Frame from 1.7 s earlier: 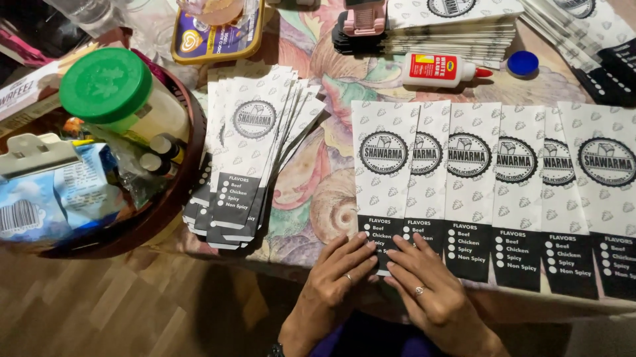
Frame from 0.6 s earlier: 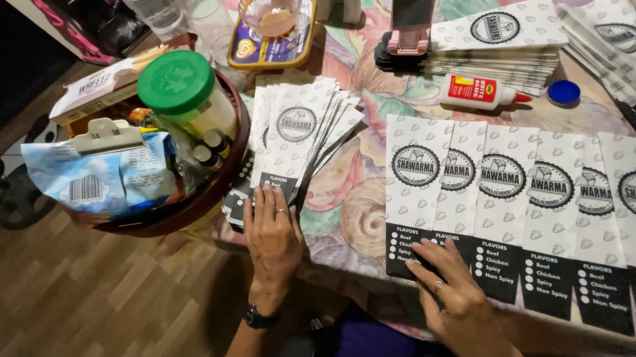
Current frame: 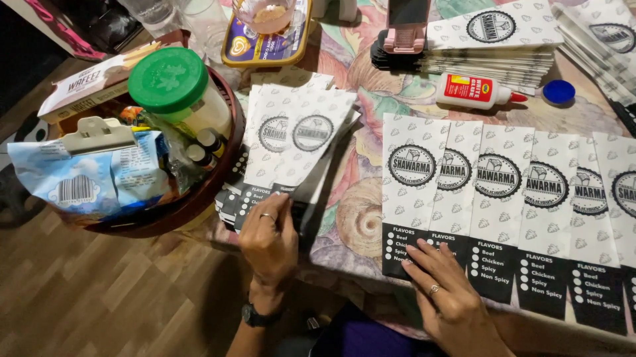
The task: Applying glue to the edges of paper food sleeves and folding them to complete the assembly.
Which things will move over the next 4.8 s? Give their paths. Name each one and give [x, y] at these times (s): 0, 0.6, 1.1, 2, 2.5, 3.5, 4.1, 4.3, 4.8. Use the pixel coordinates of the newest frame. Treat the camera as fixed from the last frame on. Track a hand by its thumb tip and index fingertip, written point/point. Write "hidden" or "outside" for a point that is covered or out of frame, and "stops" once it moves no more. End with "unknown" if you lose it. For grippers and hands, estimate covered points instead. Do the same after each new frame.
black and white shawarma paper sleeve: [307, 151] [367, 180] [273, 139] [339, 152] [339, 152] [339, 152] [334, 164] [332, 166] [330, 174]
black and white shawarma paper sleeve: hidden [379, 224] [428, 195] [377, 184] [376, 186] [377, 189] [381, 184] stops
left hand: [290, 201]/[286, 196] [319, 243]/[316, 222] [176, 173]/[173, 176] [362, 254]/[366, 237] [358, 272]/[357, 255] [345, 260]/[355, 252] [350, 262]/[333, 229] [350, 265]/[336, 231] [312, 263]/[320, 245]
right hand: [414, 284]/[403, 263] [376, 235]/[386, 217] [434, 209]/[433, 192] [398, 269]/[395, 250] [367, 277]/[370, 262] [372, 264]/[372, 263] [376, 269]/[368, 260] [375, 270]/[368, 260] [366, 270]/[358, 258]

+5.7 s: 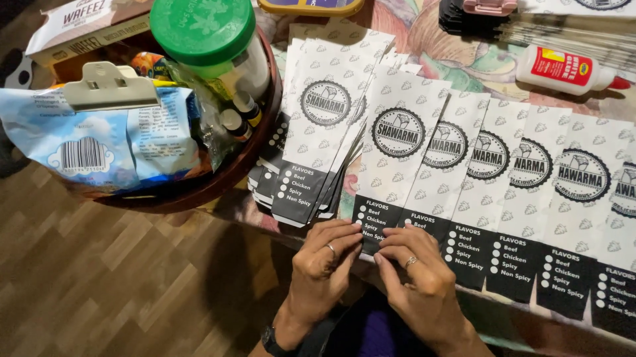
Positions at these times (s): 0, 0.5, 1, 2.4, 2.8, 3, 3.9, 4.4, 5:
white glue bottle with red nozzle: [567, 70] [567, 70] [567, 70] outside outside outside outside outside outside
left hand: [359, 242]/[361, 238] [350, 242]/[364, 235] [331, 247]/[341, 237] outside outside outside outside outside outside
right hand: [377, 253]/[381, 258] [383, 252]/[378, 253] [498, 170]/[502, 159] outside outside outside outside outside outside

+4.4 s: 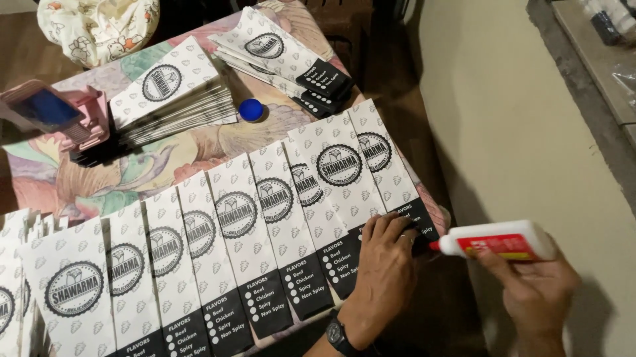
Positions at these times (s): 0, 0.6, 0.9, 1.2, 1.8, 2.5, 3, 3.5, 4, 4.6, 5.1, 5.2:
white glue bottle with red nozzle: [495, 243] [480, 253] [440, 260] [460, 256] [444, 262] [454, 263] [394, 281] [411, 274] [455, 262] [443, 253] [495, 250] [480, 257]
left hand: [406, 250]/[416, 231] [387, 266]/[380, 246] [386, 271]/[381, 249] [398, 273]/[381, 251] [374, 265]/[381, 246] [347, 283]/[346, 270] [347, 294]/[346, 273] [349, 290]/[343, 273] [341, 289]/[343, 267] [371, 270]/[377, 253] [335, 277]/[341, 251] [321, 289]/[314, 270]
right hand: [481, 251]/[504, 242] [473, 262]/[493, 255] [429, 273]/[448, 257] [449, 267]/[467, 255] [436, 272]/[453, 263] [449, 271]/[468, 268] [386, 295]/[400, 269] [402, 287]/[421, 262] [447, 268]/[465, 264] [436, 261]/[457, 248] [484, 253]/[512, 254] [470, 257]/[491, 269]

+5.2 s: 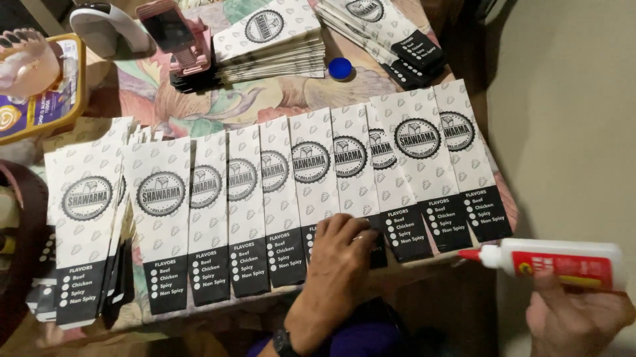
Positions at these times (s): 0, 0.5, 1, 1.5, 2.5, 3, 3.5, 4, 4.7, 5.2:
white glue bottle with red nozzle: [553, 265] [435, 264] [461, 261] [433, 264] [367, 268] [396, 271] [420, 265] [363, 269] [377, 270] [380, 266]
left hand: [380, 256]/[379, 236] [364, 284]/[364, 253] [361, 262]/[362, 254] [360, 273]/[362, 251] [312, 290]/[316, 260] [315, 272]/[316, 263] [309, 289]/[317, 261] [279, 291]/[276, 270] [280, 284]/[274, 273] [268, 286]/[275, 267]
right hand: [540, 263]/[560, 281] [423, 277]/[447, 257] [448, 270]/[477, 247] [423, 273]/[450, 253] [360, 283]/[382, 266] [388, 282]/[418, 252] [408, 272]/[437, 250] [356, 284]/[379, 262] [368, 283]/[396, 261] [371, 279]/[399, 251]

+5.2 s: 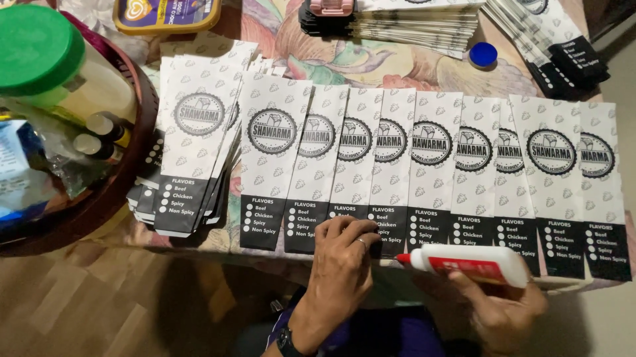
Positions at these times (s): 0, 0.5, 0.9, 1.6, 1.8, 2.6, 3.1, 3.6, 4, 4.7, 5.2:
white glue bottle with red nozzle: [466, 266] [429, 257] [388, 249] [400, 253] [441, 259] [354, 245] [384, 253] [414, 253] [361, 245] [355, 238] [323, 242]
left hand: [364, 252]/[378, 236] [342, 251]/[343, 234] [335, 265]/[340, 233] [331, 249]/[343, 231] [329, 248]/[342, 231] [298, 264]/[300, 233] [298, 253]/[300, 235] [286, 252]/[295, 233] [259, 240]/[257, 228] [259, 251]/[259, 231] [248, 249]/[258, 229]
right hand: [455, 275]/[491, 257] [423, 272]/[461, 251] [377, 264]/[406, 255] [390, 265]/[417, 259] [428, 268]/[452, 258] [343, 262]/[371, 249] [371, 266]/[407, 251] [403, 263]/[440, 243] [351, 259]/[383, 236] [344, 254]/[368, 233] [346, 242]/[356, 230]

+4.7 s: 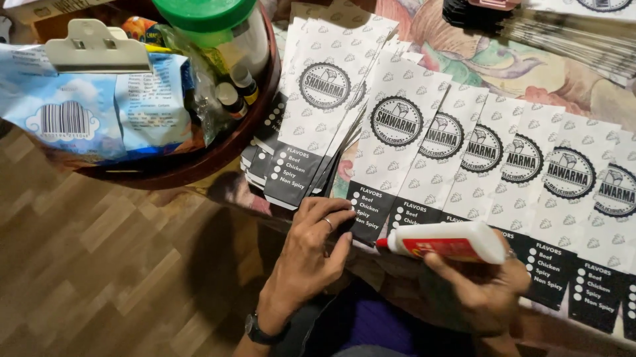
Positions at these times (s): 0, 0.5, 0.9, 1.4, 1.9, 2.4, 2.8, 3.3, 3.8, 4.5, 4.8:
white glue bottle with red nozzle: [444, 243] [398, 238] [496, 251] [601, 60] [562, 54] stops
left hand: [350, 232]/[354, 211] [337, 227]/[352, 209] [337, 227]/[356, 206] [380, 238]/[385, 233] [568, 305]/[498, 309] outside outside outside outside outside outside
right hand: [428, 256]/[459, 241] [425, 243]/[436, 234] [492, 260]/[502, 259] [594, 65]/[608, 37] outside outside outside outside outside outside outside

